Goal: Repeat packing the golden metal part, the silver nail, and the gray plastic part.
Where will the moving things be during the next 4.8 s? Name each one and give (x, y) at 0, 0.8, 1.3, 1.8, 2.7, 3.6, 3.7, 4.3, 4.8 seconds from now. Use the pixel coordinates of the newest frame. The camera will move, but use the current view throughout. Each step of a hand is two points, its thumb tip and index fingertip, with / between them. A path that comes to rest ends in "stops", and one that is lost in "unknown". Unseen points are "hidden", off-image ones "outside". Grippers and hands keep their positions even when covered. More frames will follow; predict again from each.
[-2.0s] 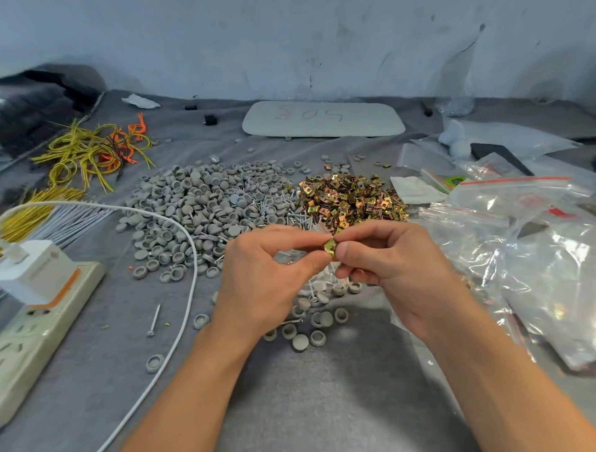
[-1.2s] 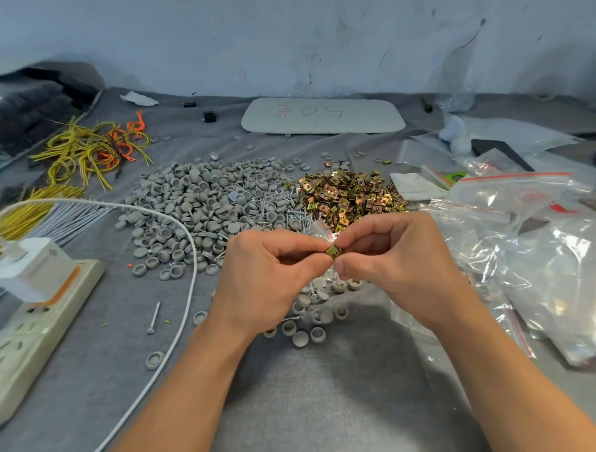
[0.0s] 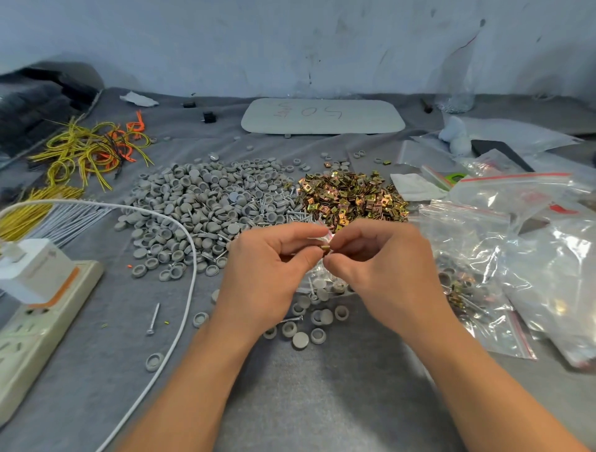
small clear zip bag: (315, 261) (313, 266) (303, 260) (316, 252) (313, 252) (319, 242) stops
golden metal clip: (326, 249) (329, 241) (335, 244) (322, 250) (330, 255) (337, 258) (337, 256) (323, 262) (332, 273)
left hand: (317, 249)/(328, 224) (333, 262)/(332, 231) (341, 256)/(339, 222) (329, 259)/(331, 240) (337, 265)/(329, 253) (344, 273)/(334, 258) (342, 271)/(335, 256) (321, 276)/(324, 257) (333, 284)/(334, 268)
right hand: (323, 260)/(327, 255) (327, 247)/(332, 247) (332, 247)/(340, 257) (329, 248)/(331, 259) (330, 254)/(336, 262) (342, 270)/(335, 259) (344, 266)/(336, 255) (337, 275)/(330, 266) (336, 287)/(334, 277)

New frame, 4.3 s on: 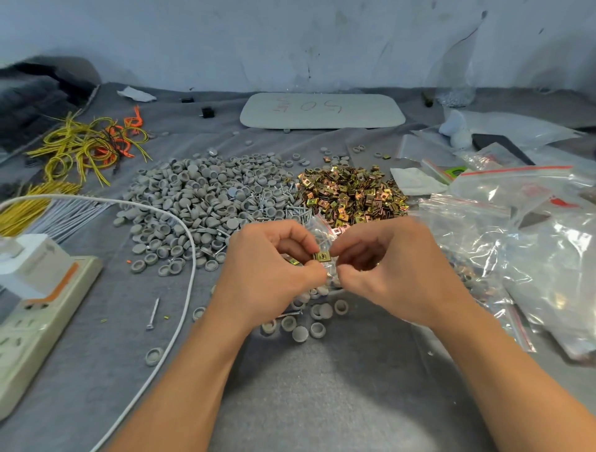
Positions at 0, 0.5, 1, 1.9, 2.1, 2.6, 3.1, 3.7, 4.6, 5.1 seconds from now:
small clear zip bag: (319, 238) (320, 237) (320, 236) (324, 239) (325, 240) (323, 243) (322, 236) (322, 250) (243, 214) (282, 229)
golden metal clip: (322, 256) (332, 267) (330, 264) (337, 269) (336, 279) (344, 273) hidden hidden hidden hidden
left hand: (320, 270)/(324, 251) (332, 278)/(333, 262) (330, 278)/(332, 260) (333, 279)/(330, 269) (326, 288)/(329, 277) (318, 282)/(324, 271) (320, 270)/(320, 257) (353, 285)/(307, 193) (252, 180)/(261, 174) (295, 248)/(284, 188)
right hand: (336, 269)/(329, 260) (335, 281)/(333, 271) (332, 279)/(332, 268) (337, 283)/(334, 271) (343, 295)/(335, 283) (355, 290)/(346, 281) (330, 267)/(325, 274) (363, 228)/(359, 237) (353, 223)/(340, 227) (354, 243)/(346, 245)

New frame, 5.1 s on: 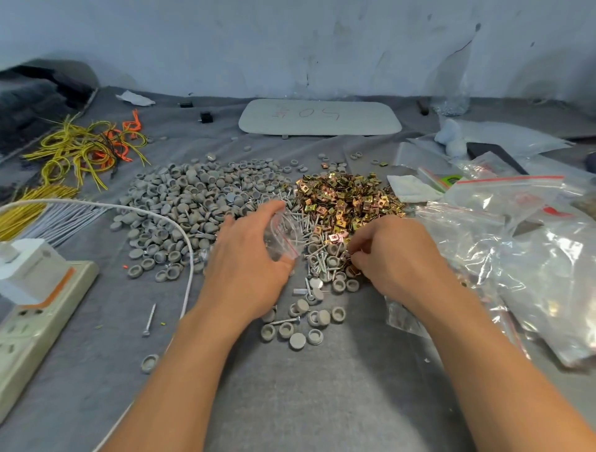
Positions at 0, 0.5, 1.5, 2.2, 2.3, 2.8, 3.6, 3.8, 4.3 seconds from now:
small clear zip bag: (281, 235) (289, 240) (266, 260) (286, 235) (285, 236) (284, 241) (263, 251) (252, 252) (249, 246)
left hand: (293, 254)/(283, 195) (294, 263)/(296, 194) (346, 257)/(338, 228) (282, 217)/(280, 193) (281, 217)/(280, 194) (277, 228)/(288, 208) (326, 244)/(319, 213) (328, 251)/(331, 223) (331, 253)/(335, 240)
right hand: (352, 250)/(344, 252) (356, 229)/(339, 227) (341, 237)/(335, 235) (321, 220)/(315, 218) (312, 226)/(308, 222) (343, 227)/(331, 227) (324, 233)/(327, 229) (329, 253)/(330, 241) (329, 251)/(332, 233)

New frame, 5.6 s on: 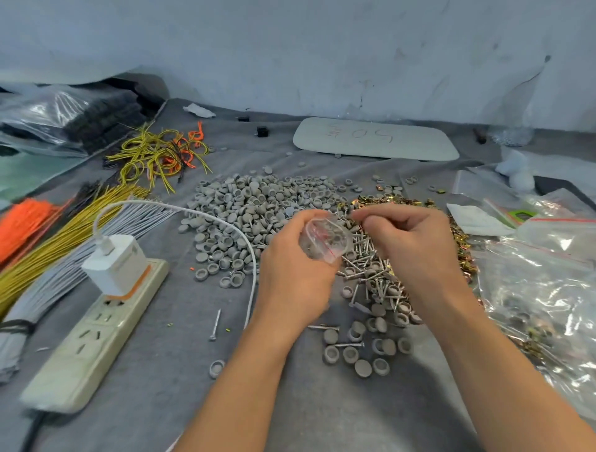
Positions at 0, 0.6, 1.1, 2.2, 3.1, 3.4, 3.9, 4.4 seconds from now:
small clear zip bag: (322, 242) (279, 237) (289, 242) (362, 228) (366, 237) (367, 248) (375, 248) (374, 251)
left hand: (339, 250)/(333, 216) (269, 193)/(276, 185) (275, 200)/(300, 193) (346, 277)/(353, 253) (352, 267)/(365, 249) (347, 271)/(355, 252) (354, 292)/(363, 250) (361, 283)/(360, 255)
right hand: (366, 221)/(352, 214) (363, 259)/(363, 243) (336, 245)/(329, 250) (348, 262)/(350, 243) (362, 243)/(359, 244) (350, 270)/(354, 251) (366, 249)/(368, 243) (368, 252)/(363, 243)

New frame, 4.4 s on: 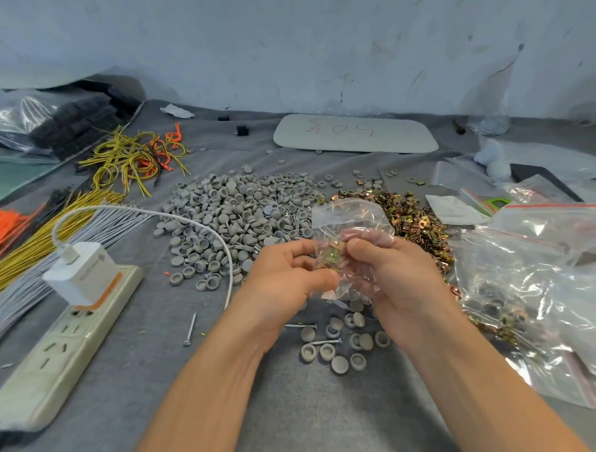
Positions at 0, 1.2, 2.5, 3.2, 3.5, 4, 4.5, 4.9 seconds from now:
small clear zip bag: (349, 246) (317, 239) (341, 240) (353, 246) (343, 244) (265, 202) (284, 217) (289, 225)
silver nail: hidden hidden (372, 240) (379, 214) (335, 222) hidden hidden hidden
left hand: (337, 279)/(336, 251) (321, 257)/(322, 237) (342, 282)/(343, 194) (378, 278)/(359, 219) (375, 272)/(353, 219) (306, 203)/(275, 172) (309, 221)/(286, 186) (315, 227)/(293, 194)
right hand: (343, 247)/(337, 239) (351, 272)/(340, 258) (369, 227)/(367, 229) (369, 222)/(380, 214) (343, 225)/(337, 220) (362, 244)/(339, 240) (347, 271)/(340, 273) (353, 270)/(340, 270)

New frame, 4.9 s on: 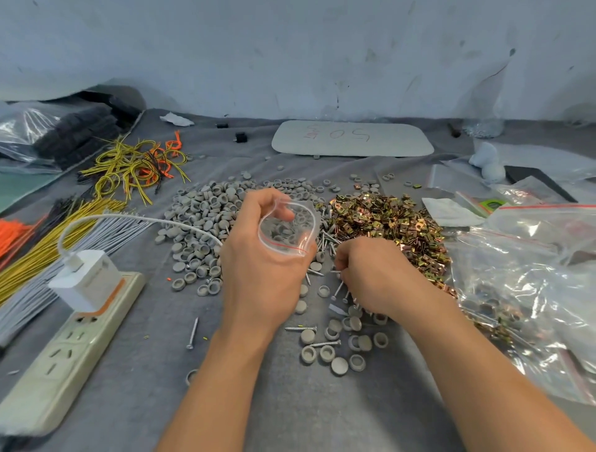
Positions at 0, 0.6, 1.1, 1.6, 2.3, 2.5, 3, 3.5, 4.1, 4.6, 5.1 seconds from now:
small clear zip bag: (288, 230) (312, 238) (300, 228) (282, 227) (264, 220) (230, 216) (224, 217) (227, 216) (227, 216) (261, 219) (315, 241)
few gray plastic caps: hidden hidden hidden hidden hidden hidden hidden hidden (292, 213) (330, 223) (349, 215)
left hand: (313, 232)/(291, 200) (338, 247)/(317, 212) (330, 236)/(305, 203) (313, 231)/(289, 201) (293, 223)/(274, 196) (258, 220)/(235, 192) (250, 219)/(226, 191) (252, 220)/(231, 193) (255, 217)/(233, 193) (285, 224)/(263, 193) (347, 247)/(332, 216)
right hand: (351, 273)/(339, 273) (364, 203)/(371, 196) (353, 218)/(340, 211) (339, 270)/(329, 279) (310, 181)/(301, 175) (257, 215)/(255, 203) (254, 229)/(246, 225) (256, 206)/(257, 210) (278, 204)/(283, 217) (321, 211)/(310, 216) (313, 231)/(301, 230)

